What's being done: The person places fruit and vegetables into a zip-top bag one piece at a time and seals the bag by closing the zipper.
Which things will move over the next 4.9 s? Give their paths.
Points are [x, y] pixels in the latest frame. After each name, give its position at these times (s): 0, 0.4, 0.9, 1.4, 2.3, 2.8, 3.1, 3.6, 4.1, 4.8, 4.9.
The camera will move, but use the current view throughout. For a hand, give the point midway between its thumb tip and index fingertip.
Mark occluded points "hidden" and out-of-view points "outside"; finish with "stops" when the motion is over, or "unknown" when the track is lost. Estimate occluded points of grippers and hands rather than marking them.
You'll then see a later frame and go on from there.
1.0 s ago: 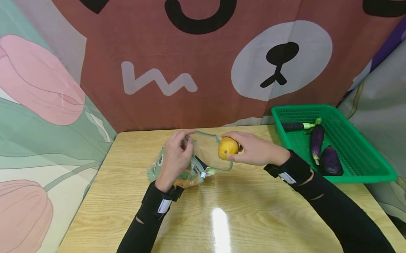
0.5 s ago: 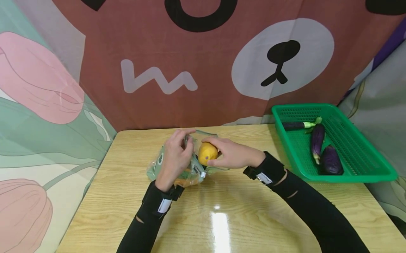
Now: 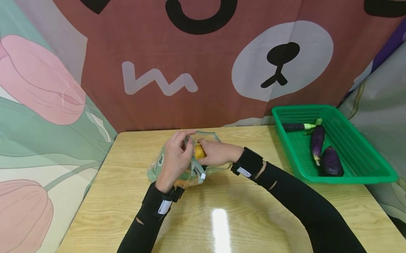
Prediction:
yellow lemon: [200, 152] [197, 153] [199, 156] [200, 160] stops
right hand: [198, 153] [193, 151] [193, 155] [214, 151] [268, 125] [288, 121] [295, 123] [293, 128] [289, 126] [284, 128] [282, 127]

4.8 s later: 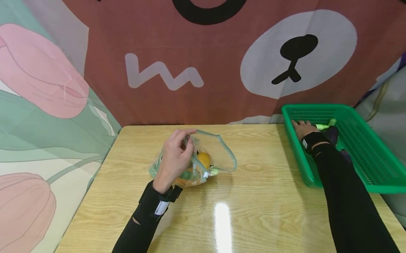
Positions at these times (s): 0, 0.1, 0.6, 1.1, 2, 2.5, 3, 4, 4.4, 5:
slim dark eggplant: [308, 127] [307, 129] [308, 132] [305, 134] [286, 136] [255, 149] [220, 163] hidden hidden [201, 159]
right hand: [295, 128] [293, 127] [291, 134] [299, 134] [280, 137] [248, 151] [213, 165] [194, 155] [193, 155] [219, 152]

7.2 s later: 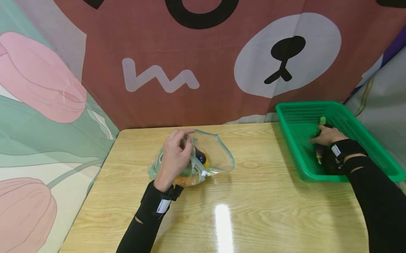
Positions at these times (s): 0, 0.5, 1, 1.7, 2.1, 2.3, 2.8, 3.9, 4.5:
long purple eggplant: [322, 146] [321, 143] [320, 140] [323, 142] [312, 134] [312, 129] [295, 126] [235, 131] [202, 140]

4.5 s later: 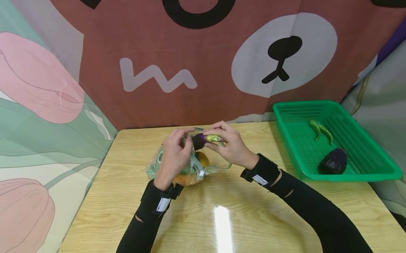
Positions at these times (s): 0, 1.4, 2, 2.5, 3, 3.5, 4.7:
long purple eggplant: [200, 141] [196, 152] [195, 156] stops
right hand: [207, 141] [193, 157] [232, 135] [265, 119] [287, 111] [318, 116] [317, 127]

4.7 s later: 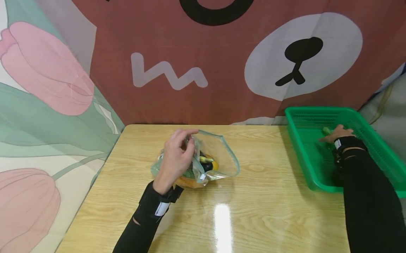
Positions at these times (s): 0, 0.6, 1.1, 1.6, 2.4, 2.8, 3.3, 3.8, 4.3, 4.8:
pair of green chili peppers: [330, 134] [334, 132] [326, 134] [316, 137] [264, 146] [219, 152] [203, 156] hidden hidden hidden

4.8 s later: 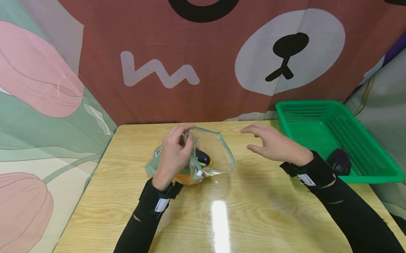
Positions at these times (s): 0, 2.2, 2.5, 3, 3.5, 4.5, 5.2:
plump purple eggplant: [339, 162] [331, 158] [324, 149] [300, 142] [256, 158] [202, 154] [196, 150]
right hand: [246, 140] [328, 162] [321, 153] [297, 148] [256, 164] [202, 151] [194, 150]

